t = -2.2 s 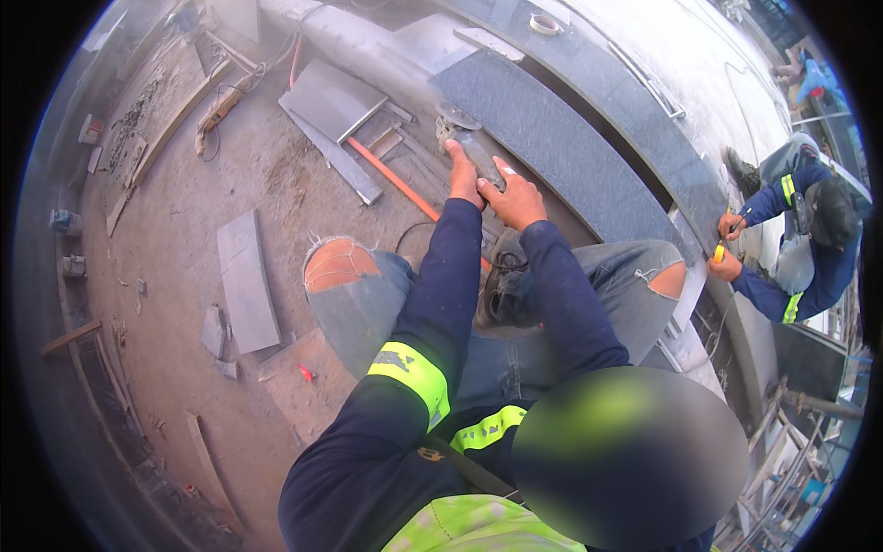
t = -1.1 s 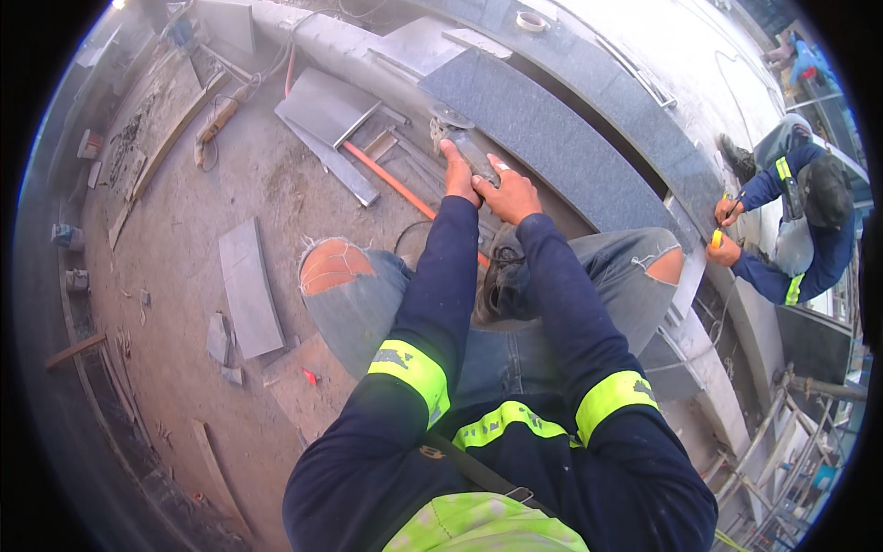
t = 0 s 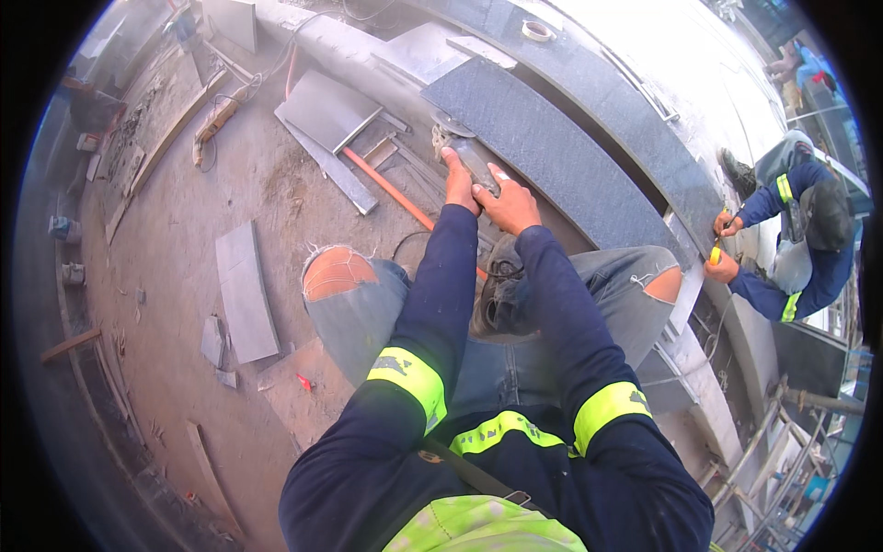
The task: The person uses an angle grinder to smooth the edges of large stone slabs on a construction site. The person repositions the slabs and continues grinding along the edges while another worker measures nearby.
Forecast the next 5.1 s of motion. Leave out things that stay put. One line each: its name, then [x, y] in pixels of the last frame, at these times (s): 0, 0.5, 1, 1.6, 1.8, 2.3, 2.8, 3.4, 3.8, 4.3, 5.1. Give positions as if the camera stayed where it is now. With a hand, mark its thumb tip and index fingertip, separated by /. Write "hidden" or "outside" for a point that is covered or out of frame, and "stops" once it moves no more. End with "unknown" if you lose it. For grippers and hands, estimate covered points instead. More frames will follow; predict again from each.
right hand: [473, 190]/[493, 166] [474, 194]/[494, 169] [477, 197]/[497, 172] [480, 201]/[500, 175] [481, 202]/[501, 176] [481, 202]/[501, 177] [477, 195]/[498, 172] [482, 201]/[502, 176] stops

